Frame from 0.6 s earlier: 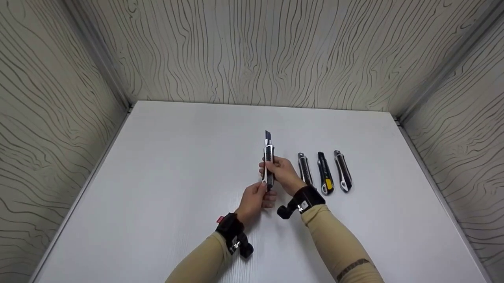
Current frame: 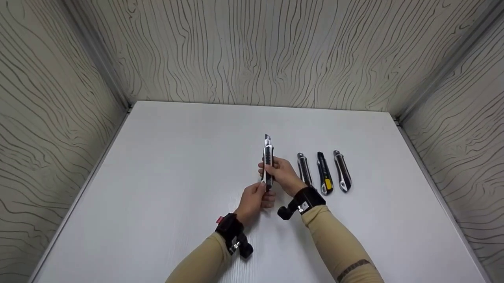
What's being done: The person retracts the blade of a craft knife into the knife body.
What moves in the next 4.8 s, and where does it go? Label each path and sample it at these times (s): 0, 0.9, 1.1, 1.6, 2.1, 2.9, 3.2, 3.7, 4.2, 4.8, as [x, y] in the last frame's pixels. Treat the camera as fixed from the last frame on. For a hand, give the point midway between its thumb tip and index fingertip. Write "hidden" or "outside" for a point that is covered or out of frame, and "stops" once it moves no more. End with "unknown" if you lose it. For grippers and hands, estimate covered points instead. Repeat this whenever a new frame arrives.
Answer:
silver and black craft knife: [268, 164] [265, 162] [266, 162] [267, 162] [266, 162] [266, 162] [266, 161] [266, 162] [275, 165] [287, 168]
left hand: [274, 194] [273, 191] [273, 190] [274, 191] [273, 191] [272, 191] [273, 190] [274, 191] [282, 193] [296, 196]
right hand: [270, 170] [268, 170] [268, 170] [269, 170] [268, 171] [268, 172] [269, 173] [269, 175] [280, 174] [292, 176]

